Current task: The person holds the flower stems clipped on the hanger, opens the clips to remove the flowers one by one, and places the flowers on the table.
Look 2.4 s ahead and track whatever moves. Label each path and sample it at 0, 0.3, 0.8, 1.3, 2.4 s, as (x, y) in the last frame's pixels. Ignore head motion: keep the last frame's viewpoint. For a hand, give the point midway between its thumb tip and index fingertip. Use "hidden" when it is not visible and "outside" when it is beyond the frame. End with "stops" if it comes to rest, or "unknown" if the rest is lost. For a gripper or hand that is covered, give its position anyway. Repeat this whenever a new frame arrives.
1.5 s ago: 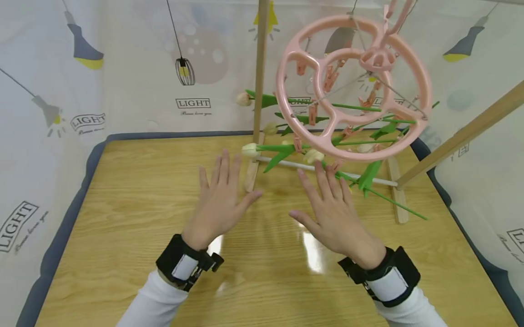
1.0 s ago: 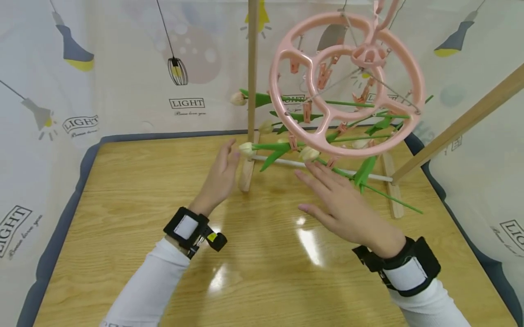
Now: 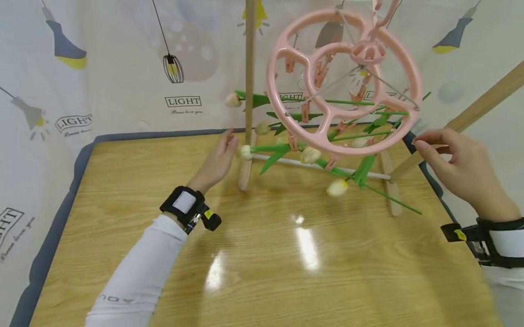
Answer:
wooden hanging rack: (318, 166) (318, 166) (318, 166) (319, 164) (307, 163)
pink round clip hanger: (345, 82) (345, 82) (345, 82) (345, 80) (328, 77)
yellow artificial tulip: (368, 163) (368, 163) (368, 163) (367, 161) (353, 158)
pale pink artificial tulip: (381, 121) (381, 121) (381, 121) (381, 118) (365, 115)
left hand: (238, 133) (241, 127) (250, 126) (255, 125) (241, 125)
right hand: (410, 141) (420, 146) (439, 147) (428, 142) (408, 135)

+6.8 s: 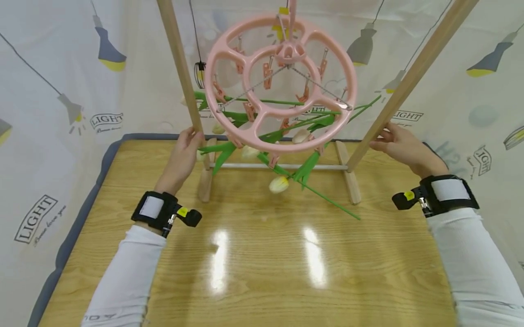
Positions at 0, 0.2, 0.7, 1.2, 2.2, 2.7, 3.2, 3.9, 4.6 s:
wooden hanging rack: (280, 166) (280, 166) (253, 161) stops
yellow artificial tulip: (312, 162) (312, 162) (310, 161) (310, 161) (320, 158) (324, 156) (313, 173) (308, 172) (303, 174)
left hand: (202, 131) (201, 130) (190, 123) (189, 98) (322, 161) (315, 152) (307, 152) (297, 176) (299, 170)
right hand: (365, 132) (367, 132) (373, 130) (368, 131) (328, 149) (316, 168) (314, 176) (306, 177) (303, 165)

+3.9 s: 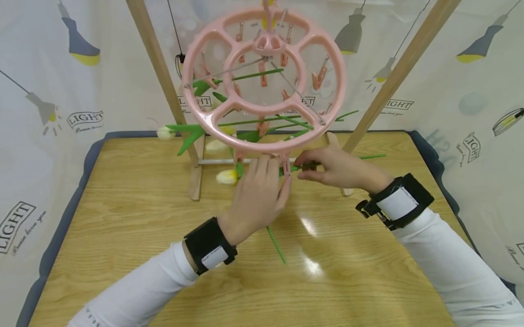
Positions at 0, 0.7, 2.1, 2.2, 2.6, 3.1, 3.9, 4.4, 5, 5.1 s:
pink round clip hanger: (265, 80) (267, 79) (265, 80) (265, 80) (264, 79) (256, 73) stops
yellow artificial tulip: (299, 167) (293, 169) (290, 171) (290, 171) (288, 170) (285, 169) (283, 170) (284, 171) (286, 178) (285, 178)
left hand: (287, 172) (289, 165) (288, 164) (287, 164) (284, 163) (282, 160) (277, 163) stops
right hand: (296, 172) (292, 160) (283, 178) (282, 179) (280, 175) (280, 170) (282, 173) (281, 176) (285, 179) (285, 179)

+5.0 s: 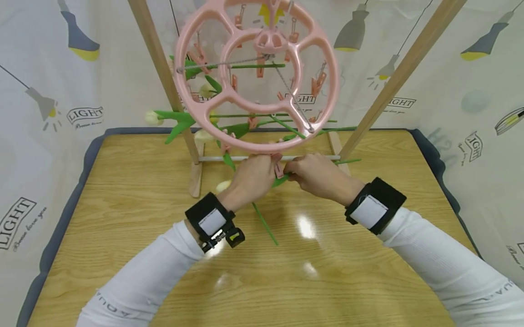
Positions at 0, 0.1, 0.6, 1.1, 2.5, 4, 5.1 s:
yellow artificial tulip: (287, 176) (286, 176) (287, 178) (292, 180) (297, 199) (323, 200) (351, 217)
right hand: (286, 177) (286, 177) (289, 178) (293, 180) (303, 194) (318, 194) (342, 210)

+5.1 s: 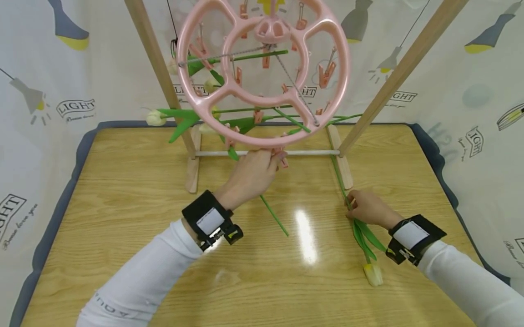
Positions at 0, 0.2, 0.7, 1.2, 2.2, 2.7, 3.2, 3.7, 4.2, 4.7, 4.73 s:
yellow artificial tulip: (352, 213) (352, 214) (344, 208) stops
pale pink artificial tulip: (295, 131) (295, 131) (295, 131) (295, 131) (295, 131) (295, 131) (295, 131) (295, 131) (304, 127) (309, 130) (309, 130)
left hand: (286, 154) (286, 155) (287, 156) (287, 158) (290, 155) (284, 157) (281, 161) (298, 171) (320, 165) (314, 151) (314, 151)
right hand: (342, 206) (343, 206) (335, 197) (334, 192) (336, 183) (334, 165) (345, 130) (337, 122) (331, 126) (318, 130) (317, 131)

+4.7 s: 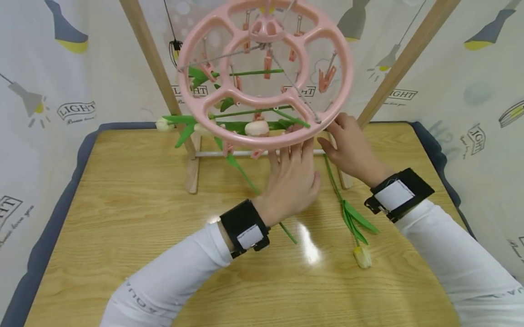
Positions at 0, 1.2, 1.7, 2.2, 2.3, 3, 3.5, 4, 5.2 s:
pink round clip hanger: (266, 71) (254, 71) (254, 71) (250, 70) (250, 70) (259, 72) (254, 73) stops
pale pink artificial tulip: (305, 127) (317, 151) (315, 152) (314, 154) (314, 155) (317, 154) (311, 149) (315, 146) (313, 150)
left hand: (313, 150) (309, 144) (307, 143) (307, 149) (307, 150) (312, 135) (308, 138) (314, 139) (311, 142)
right hand: (317, 130) (304, 148) (304, 152) (306, 155) (306, 155) (307, 151) (307, 152) (314, 148) (312, 152)

